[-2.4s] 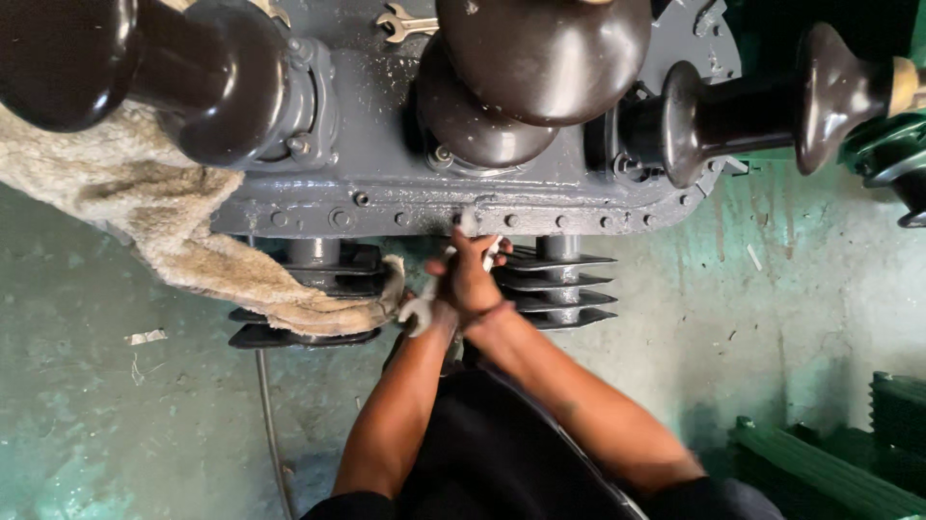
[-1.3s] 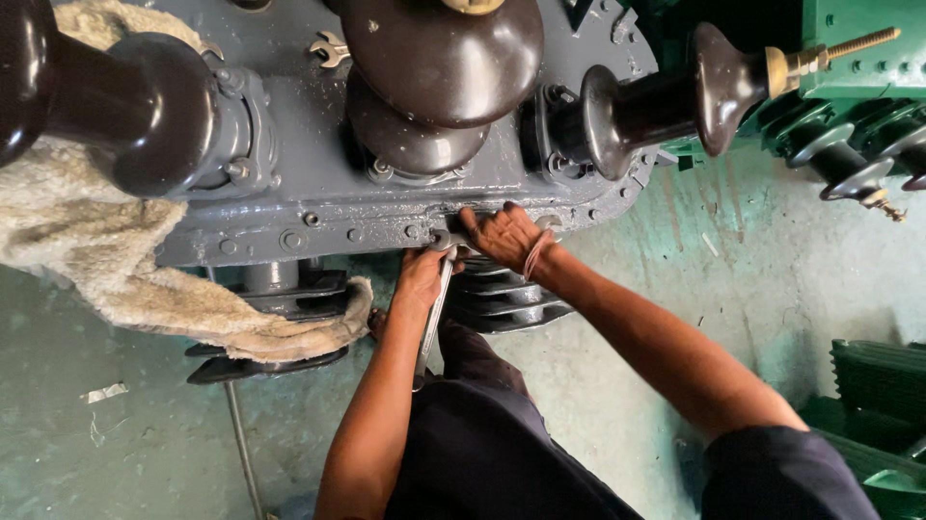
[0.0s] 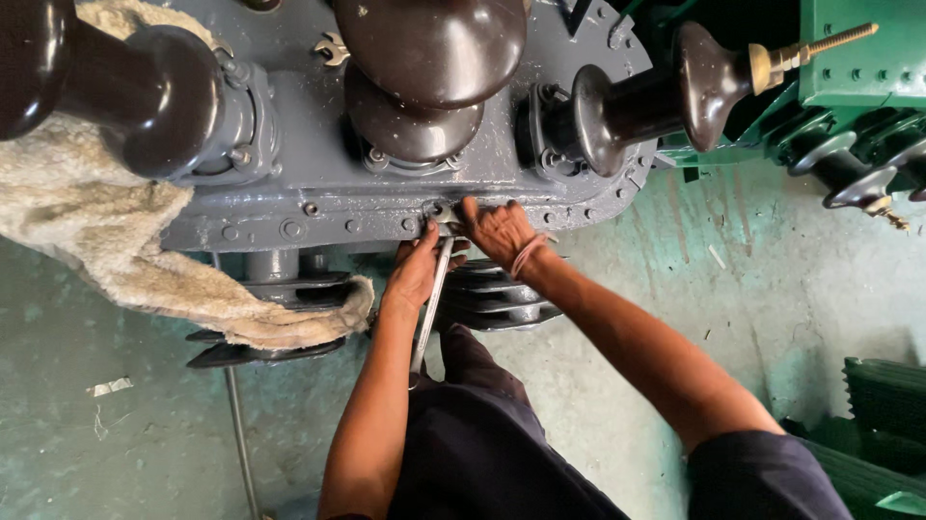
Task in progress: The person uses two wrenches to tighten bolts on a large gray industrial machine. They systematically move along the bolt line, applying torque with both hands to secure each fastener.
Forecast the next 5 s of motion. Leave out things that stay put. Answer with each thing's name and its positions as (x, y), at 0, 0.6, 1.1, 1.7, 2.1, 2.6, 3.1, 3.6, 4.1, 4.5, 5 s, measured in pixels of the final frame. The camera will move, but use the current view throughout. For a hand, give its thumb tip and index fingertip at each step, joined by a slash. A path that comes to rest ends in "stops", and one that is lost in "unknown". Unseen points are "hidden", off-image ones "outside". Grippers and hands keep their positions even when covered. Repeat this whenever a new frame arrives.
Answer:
silver open-end wrench: (495, 227) (482, 245) (522, 241) (426, 281) (521, 255) (524, 229) (502, 291) (422, 268) (524, 238) (436, 296) (524, 239)
left hand: (438, 214)/(456, 214) (415, 206)/(458, 218) (423, 209)/(451, 219) (427, 213)/(461, 231) (430, 213)/(457, 226) (434, 218)/(456, 224) (431, 216)/(454, 227) (415, 235)/(446, 212) (434, 221)/(459, 229) (433, 221)/(462, 246) (432, 220)/(453, 226)
right hand: (461, 227)/(472, 204) (458, 234)/(487, 232) (507, 233)/(526, 241) (443, 259)/(423, 278) (497, 249)/(506, 252) (494, 234)/(527, 251) (480, 272)/(490, 296) (437, 245)/(418, 260) (498, 238)/(510, 242) (445, 260)/(430, 282) (492, 238)/(522, 256)

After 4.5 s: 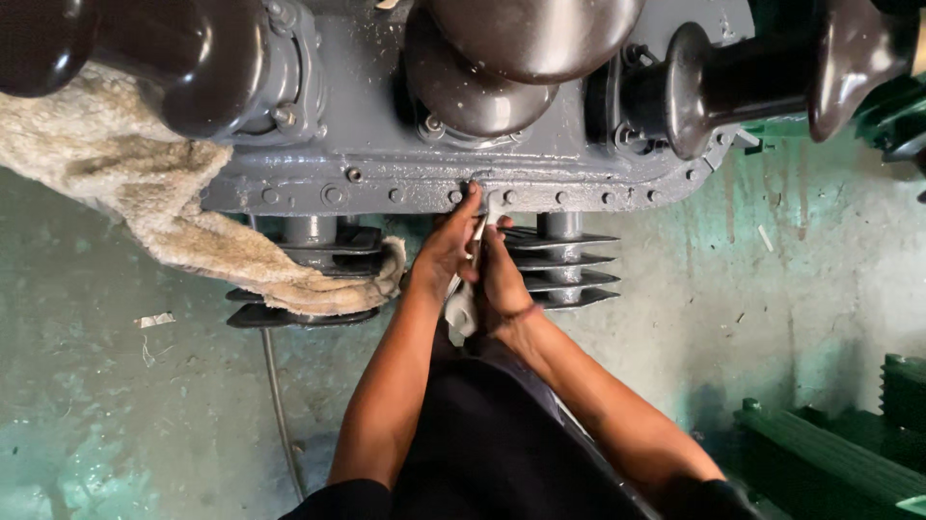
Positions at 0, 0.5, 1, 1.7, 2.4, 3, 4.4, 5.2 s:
silver open-end wrench: (476, 264) (576, 211) (521, 257) (564, 231) (579, 209) (520, 261) (532, 254) (547, 244)
long silver ring wrench: (464, 274) (465, 267) (465, 272) (466, 267) (468, 267) (469, 265) (453, 280) (453, 294)
left hand: (478, 183)/(506, 212) (479, 183)/(499, 190) (474, 177)/(490, 171) (478, 182)/(505, 191) (480, 183)/(507, 191) (478, 197)/(491, 199) (441, 302)/(456, 322) (454, 318)/(457, 338)
right hand: (489, 227)/(471, 249) (543, 208)/(571, 229) (511, 199)/(492, 217) (541, 213)/(550, 244) (554, 201)/(581, 218) (524, 251)/(510, 273) (540, 271)/(550, 287) (551, 245)/(576, 265)

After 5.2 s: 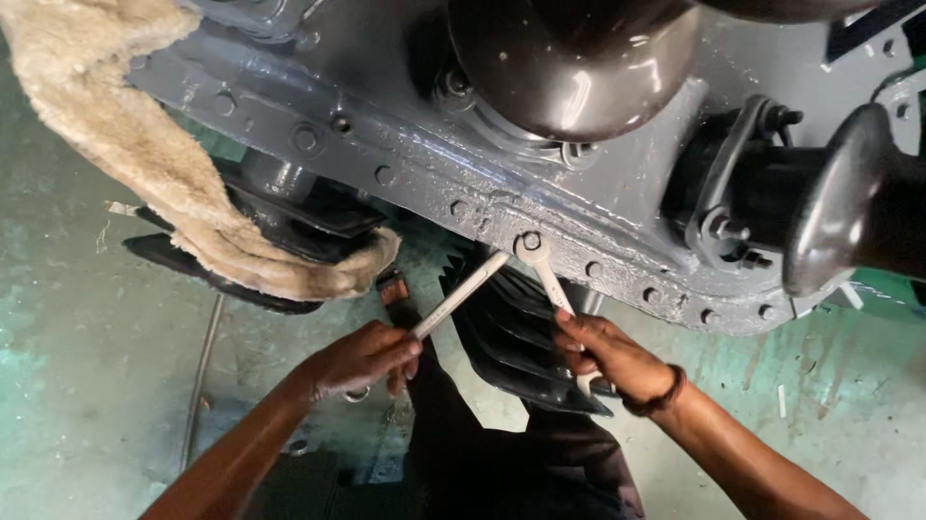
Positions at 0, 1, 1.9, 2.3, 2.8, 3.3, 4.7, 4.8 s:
silver open-end wrench: (563, 311) (571, 341) (490, 390) (490, 382) (583, 409) (607, 335) (533, 401) (536, 410)
long silver ring wrench: (434, 319) (506, 361) (467, 377) (457, 381) (463, 353) (469, 325) (426, 374) (457, 397)
left hand: (422, 347)/(416, 370) (514, 414)/(491, 357) (471, 310)/(501, 333) (512, 316)/(521, 300) (531, 285)/(533, 282) (527, 284)/(535, 286) (497, 284)/(503, 286) (498, 290)/(505, 287)
right hand: (567, 314)/(587, 350) (596, 357)/(569, 361) (462, 435)/(471, 392) (478, 387)/(464, 402) (579, 415)/(558, 423) (603, 331)/(618, 372) (509, 415)/(523, 445) (504, 436)/(528, 462)

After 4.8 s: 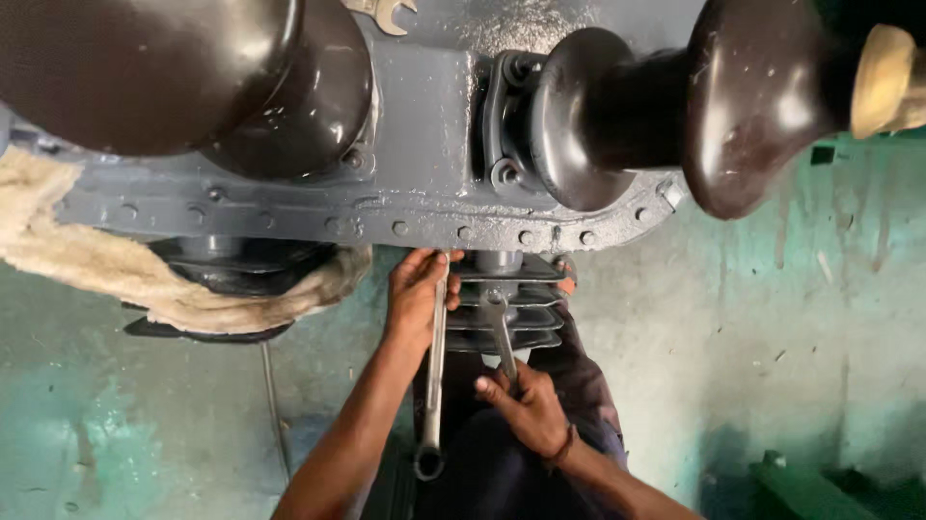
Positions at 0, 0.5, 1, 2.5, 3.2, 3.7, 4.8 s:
silver open-end wrench: (506, 351) (597, 267) (523, 310) (603, 277) (605, 216) (656, 242) (646, 232)
long silver ring wrench: (435, 361) (554, 266) (505, 301) (538, 296) (569, 294) (615, 284) (599, 245)
left hand: (444, 259)/(449, 255) (495, 218)/(489, 214) (472, 209)/(477, 205) (497, 211)/(490, 196) (600, 323)/(621, 337) (664, 312)/(674, 299) (534, 203)/(499, 194)
right hand: (482, 381)/(510, 396) (587, 300)/(611, 299) (517, 344)/(534, 339) (612, 272)/(624, 299) (623, 236)/(644, 234) (701, 286)/(701, 272) (657, 278)/(681, 271)

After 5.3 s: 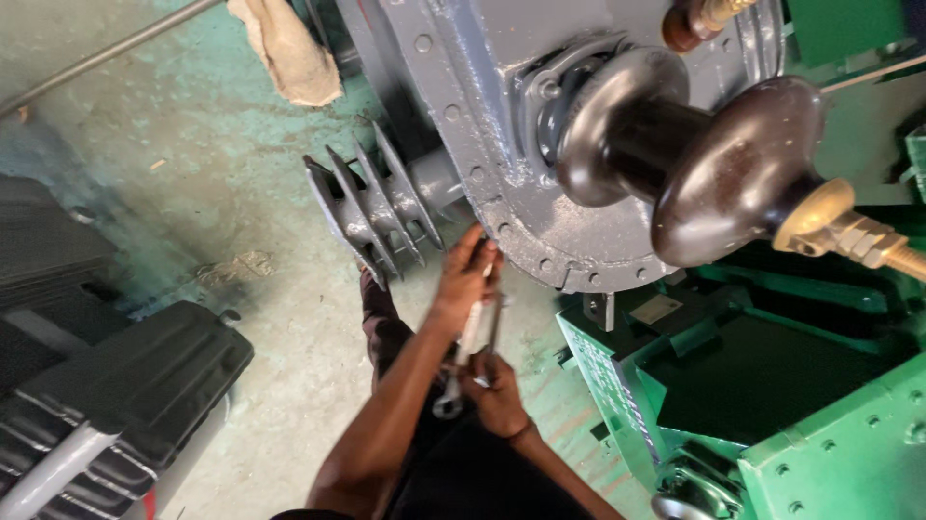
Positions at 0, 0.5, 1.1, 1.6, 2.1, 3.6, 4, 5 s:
silver open-end wrench: (489, 347) (527, 349) (562, 287) (565, 319) (564, 297) (551, 336) (558, 343) (608, 381)
long silver ring wrench: (469, 332) (422, 292) (431, 306) (443, 330) (502, 327) (447, 333) (514, 378) (478, 319)
left hand: (495, 239)/(498, 232) (487, 230)/(503, 232) (415, 335)/(412, 357) (425, 374)/(416, 394) (510, 323)/(517, 306) (441, 368)/(448, 377) (531, 398)/(531, 414) (530, 274)/(530, 284)
right hand: (460, 373)/(477, 376) (541, 356)/(530, 375) (573, 285)/(577, 323) (575, 321)/(588, 362) (577, 294)/(565, 312) (560, 336)/(551, 368) (564, 341)/(559, 379) (615, 386)/(604, 414)

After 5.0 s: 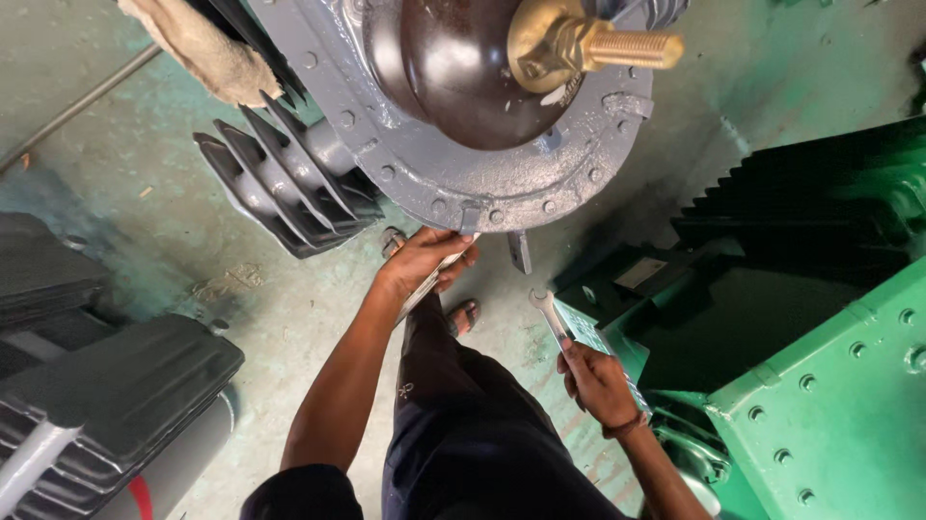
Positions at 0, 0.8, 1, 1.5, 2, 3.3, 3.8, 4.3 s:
silver open-end wrench: (564, 341) (569, 243) (562, 265) (555, 253) (633, 230) (696, 75) (680, 74) (601, 112)
long silver ring wrench: (421, 290) (461, 318) (461, 321) (524, 310) (412, 305) hidden (542, 244) (544, 244)
left hand: (468, 239)/(471, 250) (477, 337)/(492, 326) (473, 337)/(473, 365) (543, 320)/(555, 346) (428, 300)/(432, 297) (503, 191)/(486, 186) (498, 196)/(483, 184) (509, 199)/(487, 184)
right hand: (570, 344)/(565, 375) (562, 242)/(597, 258) (557, 253)/(589, 282) (550, 245)/(577, 276) (640, 219)/(634, 263) (687, 73)/(736, 61) (674, 78)/(711, 60) (601, 103)/(629, 109)

